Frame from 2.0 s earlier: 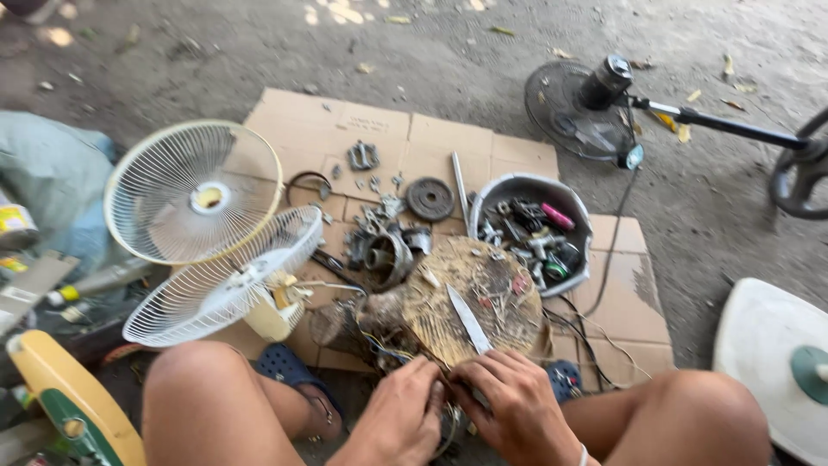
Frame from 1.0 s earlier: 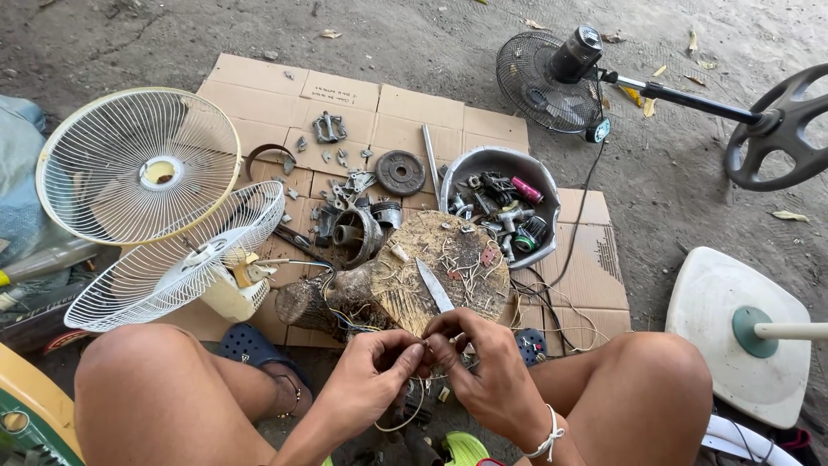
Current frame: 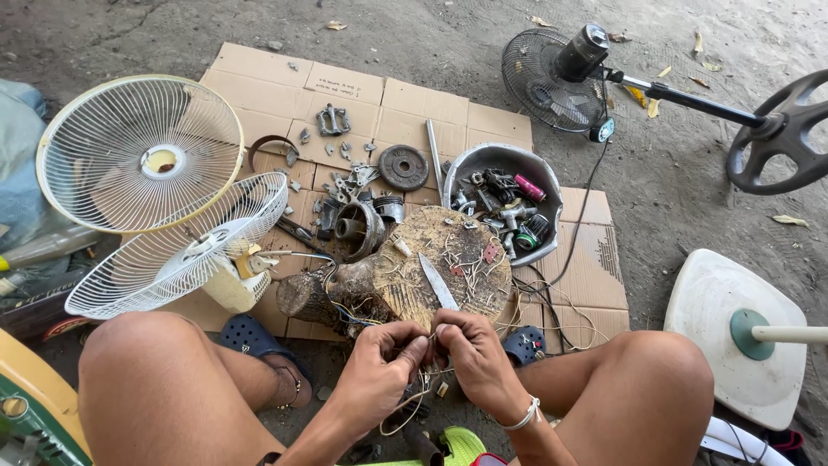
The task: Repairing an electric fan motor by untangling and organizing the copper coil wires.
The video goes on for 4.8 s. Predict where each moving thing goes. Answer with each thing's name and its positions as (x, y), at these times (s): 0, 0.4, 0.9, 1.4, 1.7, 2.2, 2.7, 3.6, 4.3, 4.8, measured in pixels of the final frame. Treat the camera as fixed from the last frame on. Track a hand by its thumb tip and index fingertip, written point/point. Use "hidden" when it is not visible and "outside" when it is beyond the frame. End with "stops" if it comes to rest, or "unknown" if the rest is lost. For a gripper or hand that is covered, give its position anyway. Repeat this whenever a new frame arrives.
cream insulated copper wire: (419, 386) (420, 385) (409, 373) (397, 352) (416, 347) (415, 349) (421, 359) (419, 363) stops
left hand: (425, 345)/(438, 354) (428, 345)/(444, 354) (396, 326)/(419, 333) (386, 322)/(377, 320) (416, 329)/(402, 344) (384, 313)/(377, 348) (419, 347)/(421, 325) (406, 335)/(411, 327) stops
right hand: (442, 330)/(438, 351) (441, 328)/(443, 354) (441, 329)/(445, 348) (444, 339)/(442, 339) (439, 336)/(435, 338) (446, 338)/(441, 340) (453, 328)/(452, 345) (455, 323)/(456, 339) (418, 362)/(422, 324) (419, 344)/(425, 319)

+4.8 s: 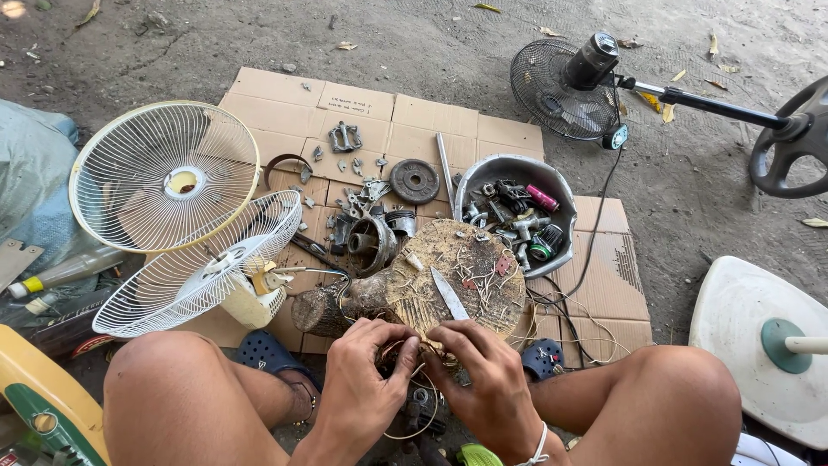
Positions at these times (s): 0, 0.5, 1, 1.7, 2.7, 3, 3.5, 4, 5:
cream insulated copper wire: (424, 381) (439, 388) (431, 383) (430, 385) (428, 386) (428, 388) (417, 394) (420, 396) (323, 373)
left hand: (415, 347)/(412, 340) (459, 373)/(452, 338) (436, 355)/(442, 359) (438, 357)/(444, 355) (429, 348)/(433, 341) (430, 346)/(430, 354) (409, 339)/(414, 358) (425, 351)/(431, 351) (221, 306)/(242, 313)
right hand: (426, 359)/(431, 334) (453, 345)/(449, 332) (468, 330)/(463, 322) (453, 339)/(445, 326) (434, 354)/(418, 353) (427, 361)/(421, 382) (423, 374)/(426, 388) (431, 369)/(424, 392) (596, 287)/(590, 296)

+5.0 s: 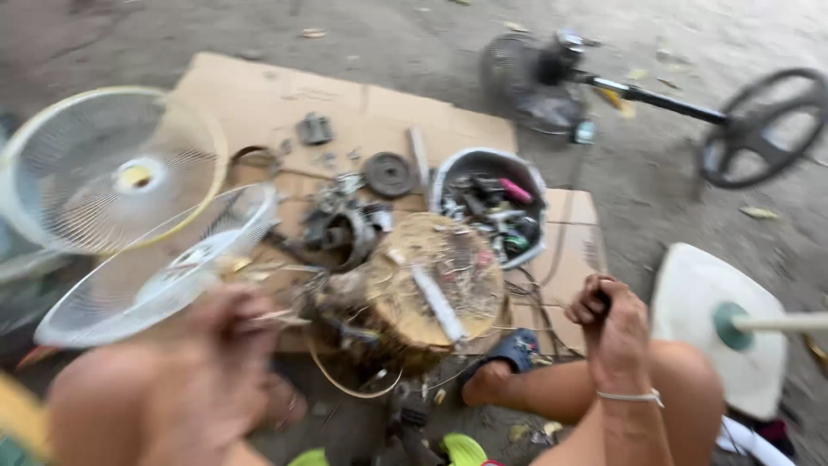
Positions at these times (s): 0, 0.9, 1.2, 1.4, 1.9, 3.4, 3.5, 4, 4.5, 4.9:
cream insulated copper wire: (323, 360) (409, 368) (450, 377) (459, 383) (450, 380) (417, 375) (413, 374) (400, 362) (375, 368) (411, 374)
left hand: (218, 289)/(240, 297) (410, 315)/(427, 309) (432, 336)/(442, 321) (435, 338)/(440, 330) (415, 331)/(416, 337) (414, 323)/(427, 328) (411, 322)/(424, 327) (343, 290)/(354, 299) (386, 306)/(389, 296) (413, 318)/(418, 320)
right hand: (597, 278)/(591, 287) (425, 345)/(417, 333) (435, 337)/(425, 334) (432, 341)/(423, 343) (429, 357)/(421, 359) (439, 344)/(428, 329) (435, 346)/(426, 333) (429, 360)/(422, 359) (460, 316)/(463, 286) (427, 352)/(413, 330)

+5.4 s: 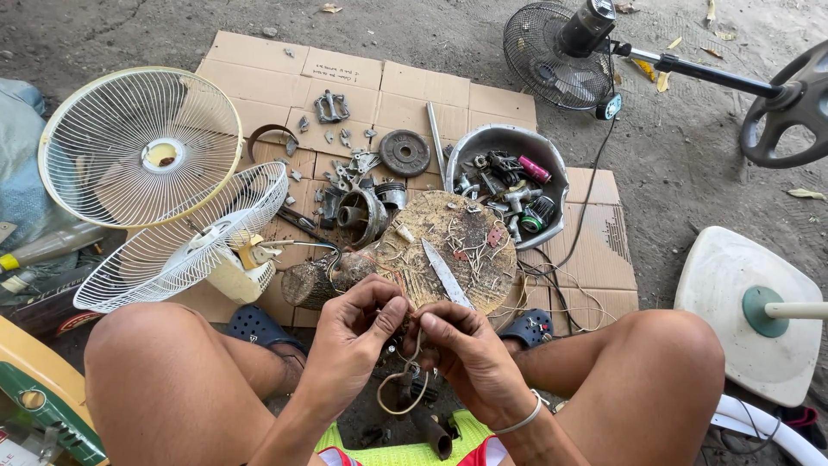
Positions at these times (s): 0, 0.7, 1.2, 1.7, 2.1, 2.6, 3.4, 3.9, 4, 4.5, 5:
cream insulated copper wire: (406, 364) (424, 352) (361, 350) (396, 352) (402, 340) (407, 337) (431, 353) (421, 356) (415, 360) (414, 358) (411, 354)
left hand: (408, 309)/(411, 316) (421, 312)/(428, 317) (341, 294)/(353, 294) (382, 300)/(393, 296) (403, 307)/(402, 286) (405, 308)/(407, 293) (409, 312)/(410, 295) (415, 311)/(418, 305) (416, 313)/(422, 308) (414, 306)/(421, 303) (406, 299)/(413, 296)
right hand: (430, 321)/(418, 315) (441, 294)/(438, 293) (529, 261)/(536, 244) (391, 354)/(389, 321) (402, 335)/(404, 325) (404, 334)/(410, 315) (413, 326)/(409, 307) (419, 326)/(417, 317) (423, 328)/(417, 324) (425, 330)/(417, 320) (410, 327)/(415, 309)

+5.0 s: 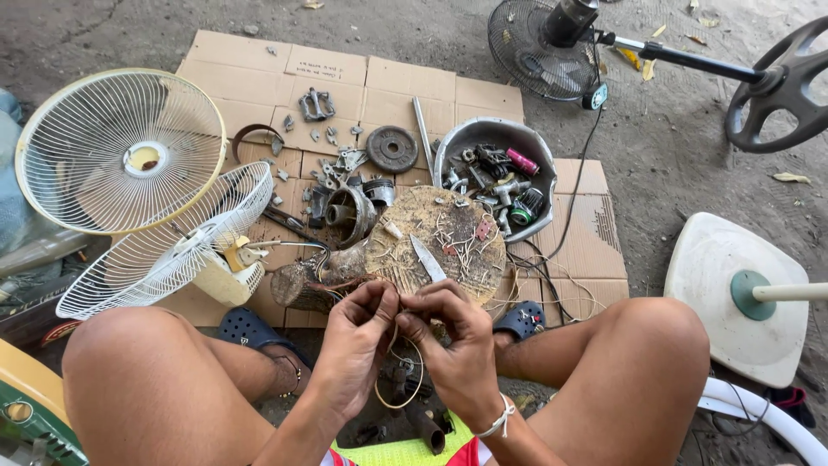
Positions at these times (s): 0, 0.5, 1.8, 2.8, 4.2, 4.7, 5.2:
cream insulated copper wire: (397, 349) (397, 347) (374, 347) (376, 349) (319, 340) (375, 334) (401, 322)
left hand: (392, 295)/(399, 292) (400, 299)/(409, 290) (364, 285)/(360, 287) (380, 288)/(389, 306) (180, 387)/(206, 374) (361, 245)/(365, 273) (382, 252)/(388, 253)
right hand: (395, 322)/(400, 304) (410, 311)/(414, 303) (395, 325)/(381, 308) (382, 329)/(370, 352) (561, 240)/(552, 244) (484, 252)/(484, 252) (410, 322)/(394, 299)

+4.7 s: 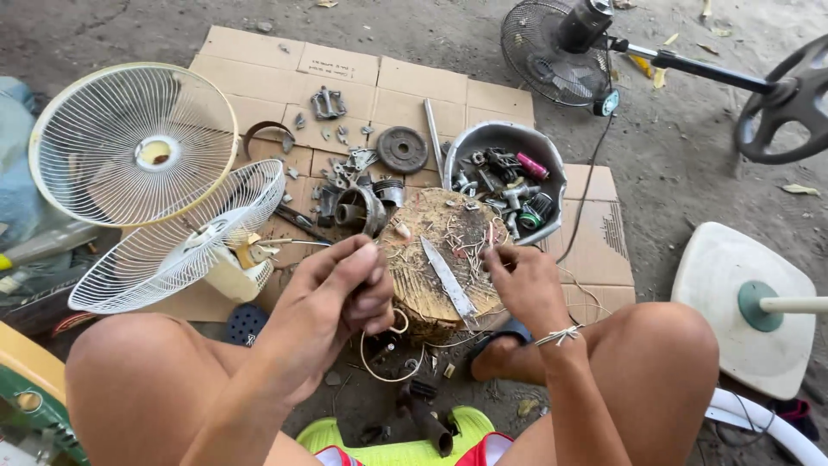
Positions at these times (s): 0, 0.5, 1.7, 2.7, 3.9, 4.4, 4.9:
cream insulated copper wire: (383, 339) (408, 327) (415, 334) (415, 331) (381, 337) (386, 332) (371, 325)
left hand: (370, 249)/(373, 277) (390, 256)/(396, 257) (413, 281)/(422, 280) (407, 275)/(416, 285) (361, 250)/(366, 248) (374, 249)/(372, 261) (347, 247)/(355, 247)
right hand: (487, 256)/(486, 256) (416, 327)/(399, 303) (431, 304)/(431, 296) (426, 299)/(417, 290) (447, 432)/(434, 417) unknown

